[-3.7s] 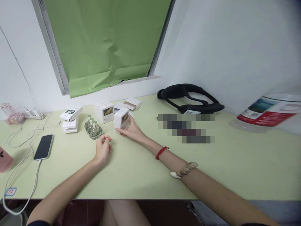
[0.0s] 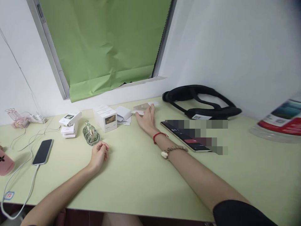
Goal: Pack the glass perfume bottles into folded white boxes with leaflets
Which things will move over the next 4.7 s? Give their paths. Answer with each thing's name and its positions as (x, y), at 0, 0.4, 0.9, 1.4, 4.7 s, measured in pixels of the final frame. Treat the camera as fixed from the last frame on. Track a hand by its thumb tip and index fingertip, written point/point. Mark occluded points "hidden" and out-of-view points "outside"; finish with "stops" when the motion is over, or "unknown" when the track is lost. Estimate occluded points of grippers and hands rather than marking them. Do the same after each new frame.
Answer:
plain white folding box with open flap: (143, 109) (139, 106) (147, 118) (110, 133) (118, 142)
left hand: (106, 147)/(107, 149) (106, 144)/(105, 147) (108, 145)/(107, 144) (116, 149)/(109, 135) (111, 144)/(104, 133)
right hand: (135, 112)/(146, 105) (134, 111)/(141, 103) (133, 108)/(141, 110) unknown

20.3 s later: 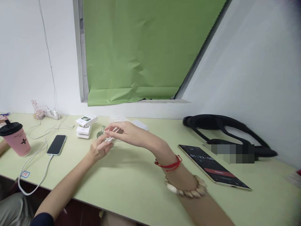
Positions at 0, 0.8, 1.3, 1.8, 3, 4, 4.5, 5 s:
plain white folding box with open flap: (111, 136) (129, 151) (122, 161) (122, 160) (133, 167) (136, 151) (131, 148) (130, 148)
left hand: (110, 145)/(110, 144) (121, 155)/(121, 145) (115, 150)/(107, 151) (116, 150)/(107, 156) (128, 159)/(114, 165) (122, 157)/(122, 149) (121, 155)/(123, 147) (120, 154)/(120, 146)
right hand: (104, 133)/(103, 135) (129, 144)/(133, 148) (130, 159)/(123, 153) (124, 155)/(121, 150) (126, 150)/(125, 149) (129, 163)/(128, 138) (137, 145)/(129, 137) (140, 140)/(132, 141)

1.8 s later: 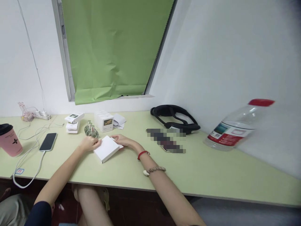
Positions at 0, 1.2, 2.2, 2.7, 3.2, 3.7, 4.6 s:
plain white folding box with open flap: (107, 149) (115, 153) (117, 139) (113, 138) (113, 137) (112, 133) (112, 140)
left hand: (101, 141)/(95, 147) (111, 146)/(100, 153) (107, 146)/(107, 140) (106, 144)/(107, 137) (105, 143)/(104, 137) (108, 143)/(110, 138) (110, 148)/(108, 134)
right hand: (108, 144)/(106, 141) (109, 140)/(110, 140) (112, 149)/(110, 130) (116, 133)/(111, 129) (118, 129)/(114, 132) (111, 138)/(114, 124) (108, 145)/(112, 126)

